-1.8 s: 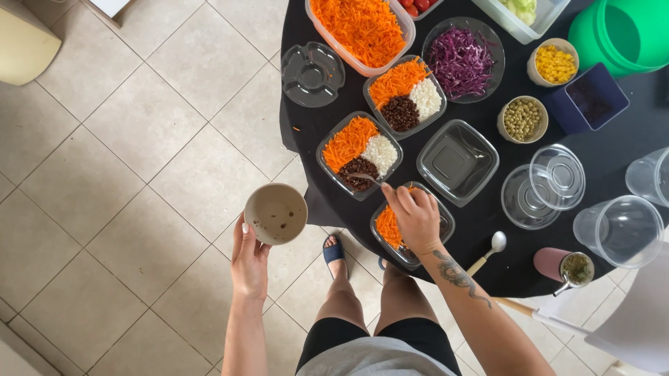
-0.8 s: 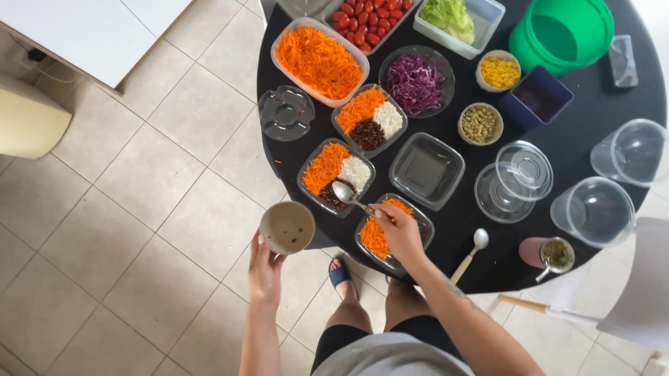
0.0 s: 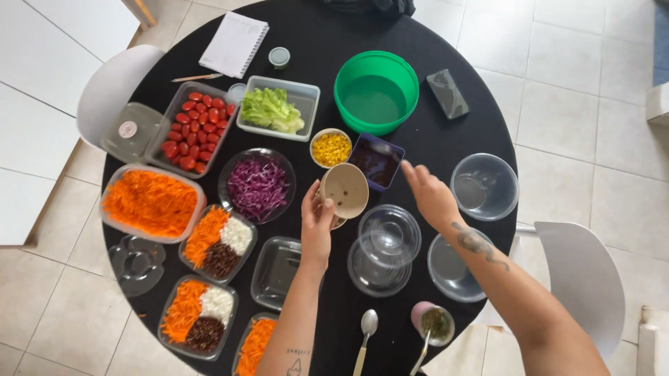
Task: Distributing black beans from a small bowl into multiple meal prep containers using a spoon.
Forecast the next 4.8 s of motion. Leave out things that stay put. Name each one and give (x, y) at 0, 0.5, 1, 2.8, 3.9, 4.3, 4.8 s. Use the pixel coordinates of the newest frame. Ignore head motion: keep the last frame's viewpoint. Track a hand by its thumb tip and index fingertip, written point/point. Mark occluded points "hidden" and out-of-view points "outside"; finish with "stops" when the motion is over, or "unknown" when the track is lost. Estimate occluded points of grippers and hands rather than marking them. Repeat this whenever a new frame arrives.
small beige bowl: (344, 191) (384, 152) (385, 144) outside outside outside outside
metal spoon with brown wooden handle: (397, 159) (413, 162) (401, 153) hidden hidden hidden hidden
left hand: (329, 199)/(316, 183) (385, 171)/(381, 144) (379, 149)/(373, 126) unknown
right hand: (420, 185)/(405, 165) (440, 176)/(422, 163) (423, 169)/(408, 155) outside outside outside outside

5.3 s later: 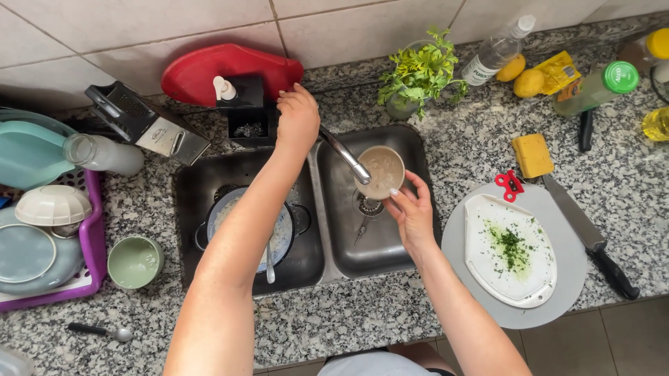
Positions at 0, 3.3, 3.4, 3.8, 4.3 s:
small beige bowl: (378, 172) outside outside outside outside
right hand: (391, 191)/(405, 174) outside outside outside outside

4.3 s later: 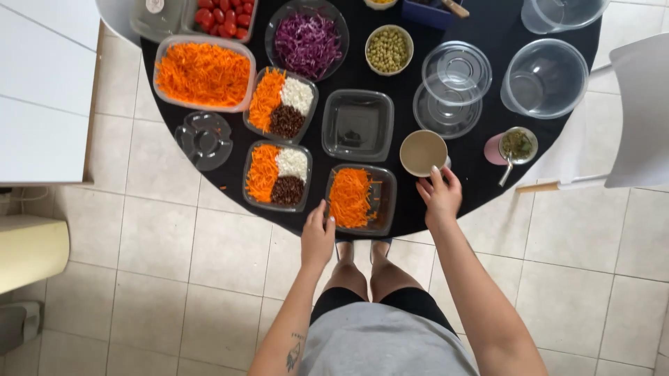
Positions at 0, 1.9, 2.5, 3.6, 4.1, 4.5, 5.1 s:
left hand: (331, 215)/(324, 198) outside/(268, 361) outside/(325, 356) outside/(324, 362) outside/(319, 372) outside/(316, 375) outside/(313, 375)
right hand: (435, 169)/(447, 167) (508, 370)/(489, 358) (457, 346)/(445, 323) (455, 375)/(451, 344) stops

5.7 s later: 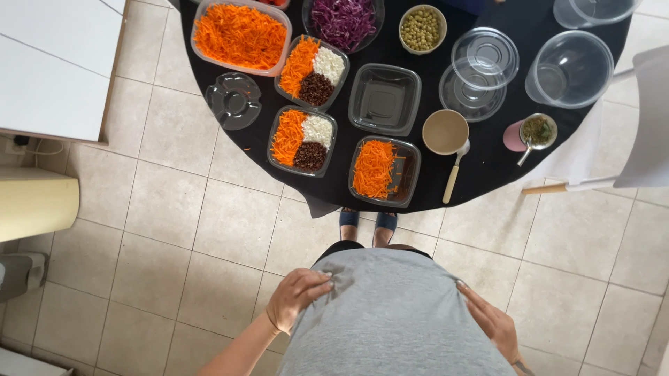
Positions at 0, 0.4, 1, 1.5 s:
left hand: (324, 323)/(331, 287) (347, 340)/(351, 339) (385, 362)/(369, 344) outside
right hand: (464, 320)/(461, 294) (517, 307)/(515, 294) (383, 304)/(376, 299) outside

